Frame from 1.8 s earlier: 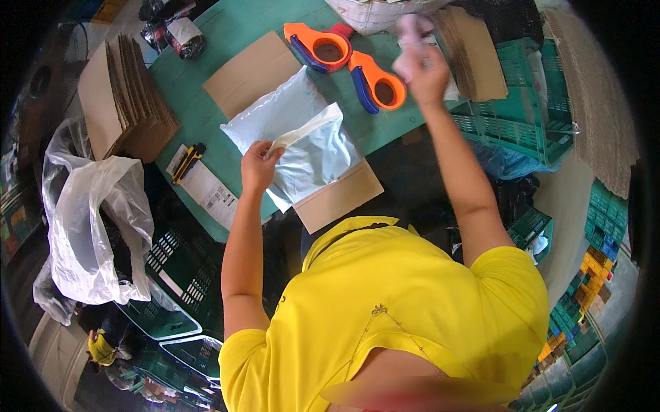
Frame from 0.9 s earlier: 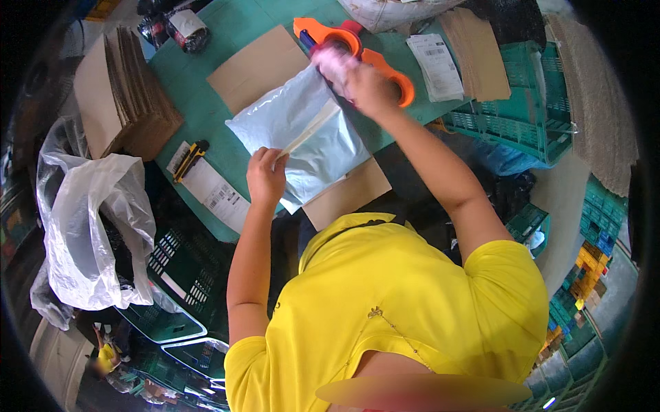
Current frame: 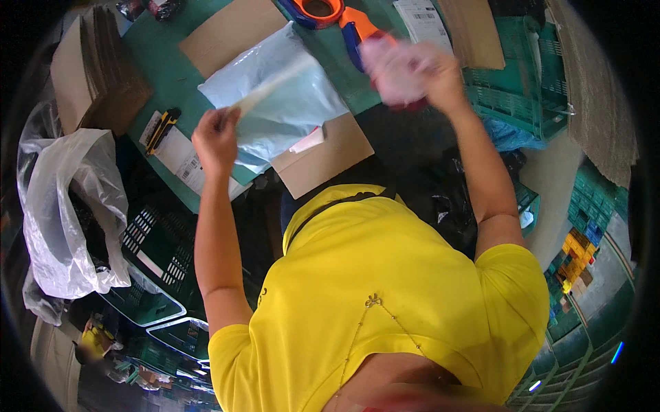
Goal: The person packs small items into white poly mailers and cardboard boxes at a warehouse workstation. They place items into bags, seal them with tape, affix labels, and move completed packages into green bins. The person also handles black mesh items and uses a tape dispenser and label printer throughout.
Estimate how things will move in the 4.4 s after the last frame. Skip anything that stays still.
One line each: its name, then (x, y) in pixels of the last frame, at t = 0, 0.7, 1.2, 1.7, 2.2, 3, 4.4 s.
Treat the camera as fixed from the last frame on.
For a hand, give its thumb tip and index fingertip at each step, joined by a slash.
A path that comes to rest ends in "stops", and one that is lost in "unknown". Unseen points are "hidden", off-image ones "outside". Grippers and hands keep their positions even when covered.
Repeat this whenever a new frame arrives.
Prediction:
white poly mailer: (274, 98) (281, 97) (276, 95) (273, 101) (202, 102) (240, 144) (210, 109)
brown cardboard wrapper: (278, 98) (278, 98) (278, 98) (279, 92) (267, 80) (285, 96) (258, 65)
pink cloth: (397, 72) outside (380, 5) stops
orange and blue tape dispenser: (360, 33) (360, 33) (360, 33) (360, 33) (360, 33) (305, 106) (303, 101)
left hand: (236, 114)/(233, 110) (244, 78)/(237, 71) (287, 88)/(270, 63) (218, 45)/(200, 37) (275, 130)/(265, 59) (295, 137)/(288, 116) (239, 73)/(233, 30)
right hand: (402, 70)/(403, 55) (386, 3)/outside (311, 76)/(319, 41) (364, 144)/(350, 142) (288, 50)/(301, 54) (298, 104)/(305, 99) (310, 108)/(318, 114)

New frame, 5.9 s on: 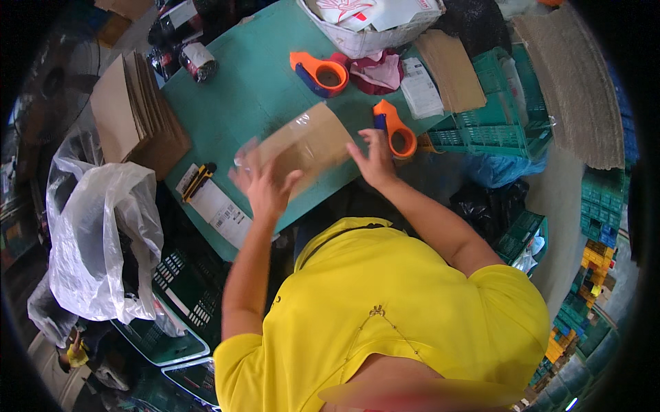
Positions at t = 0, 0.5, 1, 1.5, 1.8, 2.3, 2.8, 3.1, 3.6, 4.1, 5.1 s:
brown cardboard wrapper: (301, 150) (277, 136) (306, 120) stops
large blue plastic bag: (503, 169) (503, 169) (503, 169) (503, 169) (527, 136) (508, 131) (531, 144) (520, 139) (534, 151) stops
black bubble wrap sheet: hidden hidden hidden hidden hidden hidden (505, 167) (510, 162) (509, 164) (561, 191) (338, 230)
black bubble wrap sheet: hidden hidden hidden hidden hidden hidden hidden hidden hidden (542, 166) (539, 120)
left hand: (292, 172)/(266, 150) (245, 164)/(228, 161) (232, 146)/(205, 135) (490, 174)/(493, 160) (522, 155)/(521, 142) (520, 150)/(521, 137) (510, 153)/(509, 141) (514, 156)/(514, 144) (515, 148)/(517, 135) (547, 193)/(536, 166) (311, 250)/(308, 228)
right hand: (348, 148)/(361, 135) (308, 94)/(314, 80) (363, 154)/(373, 137) (484, 177)/(483, 179) (502, 132)/(501, 130) (493, 150)/(496, 150) (498, 176)/(494, 174) (505, 158)/(504, 164) (508, 165)/(507, 169) (560, 231)/(552, 215) (457, 194)/(459, 144)

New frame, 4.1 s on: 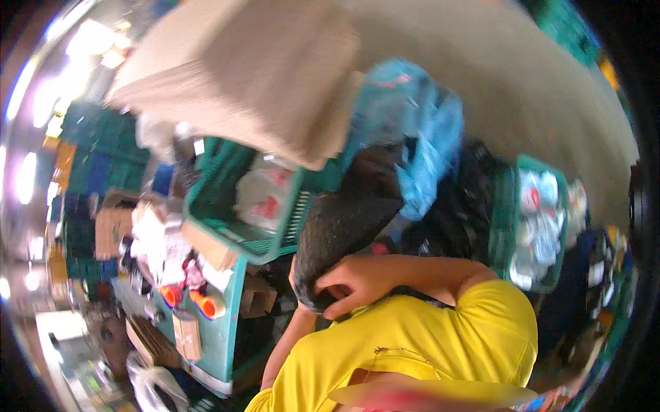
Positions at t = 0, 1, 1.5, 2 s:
black bubble wrap sheet: (335, 237) (182, 380) (179, 358) (190, 345)
black bubble wrap sheet: (373, 175) (286, 165) (286, 165) hidden
left hand: (327, 259)/(304, 234) (188, 388)/(192, 379) (190, 384)/(187, 382) (197, 367)/(194, 367)
right hand: (338, 322)/(323, 301) (192, 357)/(170, 339) (162, 331)/(164, 330) (177, 300)/(169, 295)

